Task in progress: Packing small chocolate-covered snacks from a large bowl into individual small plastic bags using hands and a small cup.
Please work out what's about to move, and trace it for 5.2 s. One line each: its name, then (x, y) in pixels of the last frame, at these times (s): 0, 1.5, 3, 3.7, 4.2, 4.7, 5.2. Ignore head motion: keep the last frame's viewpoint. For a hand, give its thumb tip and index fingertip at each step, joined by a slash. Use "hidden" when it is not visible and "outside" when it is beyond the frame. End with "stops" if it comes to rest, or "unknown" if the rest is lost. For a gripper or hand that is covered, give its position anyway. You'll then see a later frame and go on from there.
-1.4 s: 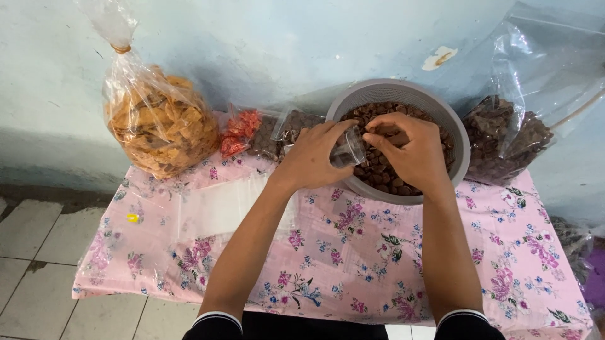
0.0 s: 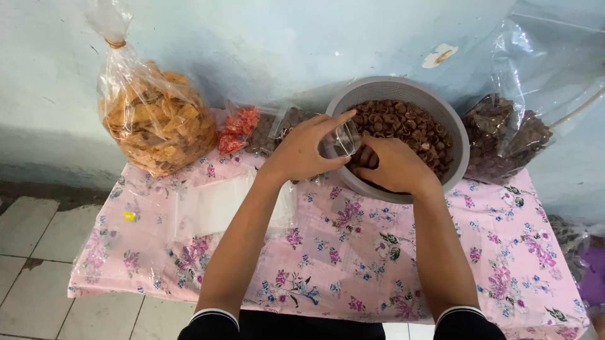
right hand: (352, 170)/(361, 162) (368, 130)/(363, 117) (363, 165)/(364, 154) (360, 175)/(369, 163) (360, 176)/(362, 166) (352, 172)/(357, 161) (357, 161)/(364, 156)

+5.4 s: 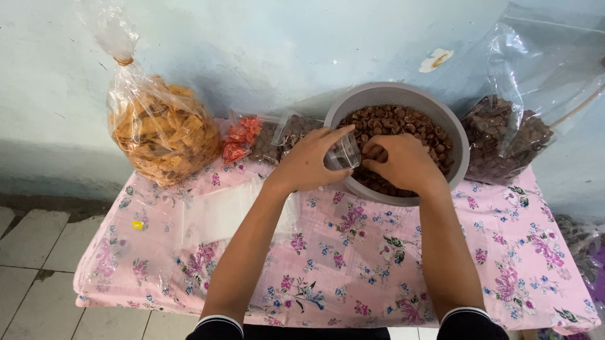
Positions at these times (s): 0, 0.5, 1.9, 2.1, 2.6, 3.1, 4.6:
right hand: (363, 161)/(365, 154) (376, 141)/(372, 135) (363, 168)/(366, 158) (365, 168)/(367, 157) (370, 141)/(365, 135) (357, 145)/(355, 135) (370, 139)/(361, 129)

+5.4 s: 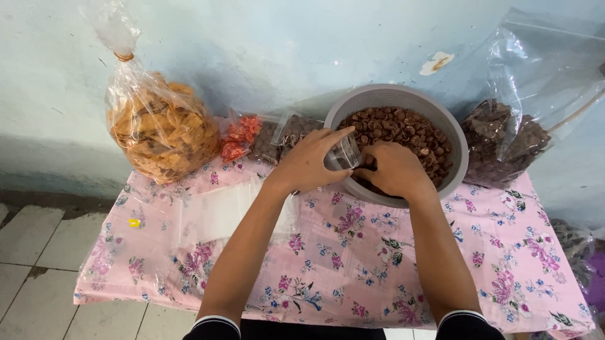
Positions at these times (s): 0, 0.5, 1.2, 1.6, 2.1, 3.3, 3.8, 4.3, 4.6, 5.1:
right hand: (359, 170)/(364, 161) (352, 171)/(358, 170) (366, 144)/(362, 138) (366, 141)/(365, 136) (399, 157)/(414, 141) (380, 145)/(385, 132) (372, 154)/(372, 141) (387, 140)/(384, 131) (379, 142)/(380, 133) (357, 152)/(360, 139)

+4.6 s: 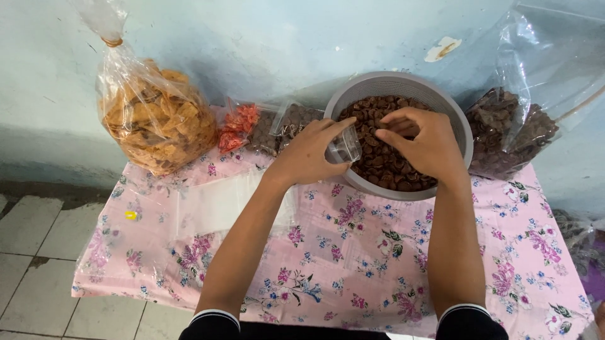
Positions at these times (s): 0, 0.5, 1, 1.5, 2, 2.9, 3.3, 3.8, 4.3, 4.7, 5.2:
right hand: (382, 132)/(383, 123) (359, 143)/(362, 129) (376, 146)/(378, 138) (381, 125)/(381, 119) (380, 125)/(374, 120) (371, 132)/(368, 126) (371, 135)/(370, 122) (371, 145)/(370, 138) (368, 149)/(369, 140) (371, 150)/(373, 141) (377, 137)/(375, 132)

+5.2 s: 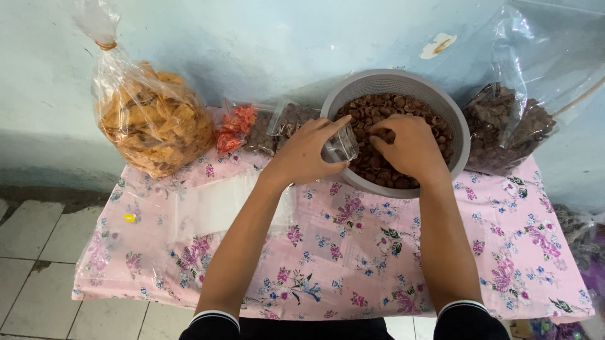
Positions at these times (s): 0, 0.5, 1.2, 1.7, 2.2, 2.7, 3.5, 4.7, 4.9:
right hand: (373, 135)/(371, 129) (374, 126)/(369, 121) (360, 134)/(353, 125) (366, 142)/(364, 125) (368, 144)/(370, 133) (370, 138)/(373, 130) (375, 118)/(377, 116) (358, 134)/(352, 125) (368, 122)/(360, 118)

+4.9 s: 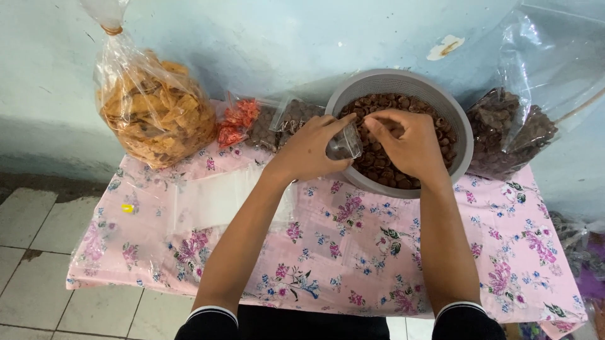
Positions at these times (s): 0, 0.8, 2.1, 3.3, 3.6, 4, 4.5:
small clear plastic bag: (344, 144) (344, 143) (345, 143) (345, 144) (345, 141) (344, 138) (323, 141)
left hand: (352, 164)/(355, 115) (352, 165)/(354, 115) (351, 163)/(356, 113) (352, 164)/(354, 116) (349, 163)/(356, 110) (354, 155)/(354, 104) (347, 118)/(329, 98)
right hand: (375, 119)/(366, 116) (369, 126)/(372, 119) (372, 148)/(372, 140) (368, 134)/(361, 124) (404, 111)/(404, 105) (420, 99)/(429, 88) (464, 120)/(466, 114)

